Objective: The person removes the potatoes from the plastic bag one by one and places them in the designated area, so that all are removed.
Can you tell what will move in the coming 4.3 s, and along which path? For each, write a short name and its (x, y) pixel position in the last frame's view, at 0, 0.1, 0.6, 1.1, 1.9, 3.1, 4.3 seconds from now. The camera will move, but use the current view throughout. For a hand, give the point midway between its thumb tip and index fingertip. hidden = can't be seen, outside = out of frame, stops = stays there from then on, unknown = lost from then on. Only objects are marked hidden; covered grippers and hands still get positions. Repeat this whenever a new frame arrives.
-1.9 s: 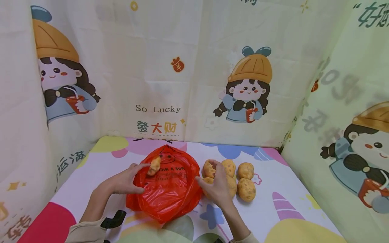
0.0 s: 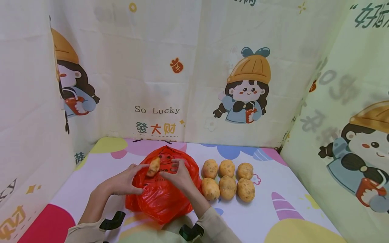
yellow potato: (154, 167) (154, 167) (154, 167) (154, 167) (156, 166) (158, 165) (163, 165)
right hand: (164, 168) (163, 168) (162, 167) (160, 166) (155, 166) (156, 167) (164, 167)

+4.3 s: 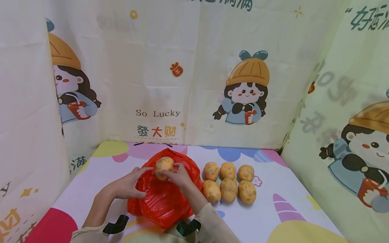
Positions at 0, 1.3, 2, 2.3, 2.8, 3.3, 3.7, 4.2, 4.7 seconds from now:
yellow potato: (164, 167) (173, 175) (184, 176) (191, 176) (200, 177) (212, 176) (220, 177) (230, 176) (243, 176)
right hand: (165, 170) (175, 178) (187, 178) (193, 179) (203, 179) (214, 179) (223, 179) (234, 180) (246, 179)

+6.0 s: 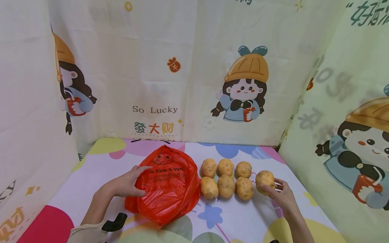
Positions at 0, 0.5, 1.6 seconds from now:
left hand: (148, 183) (147, 184) (137, 190)

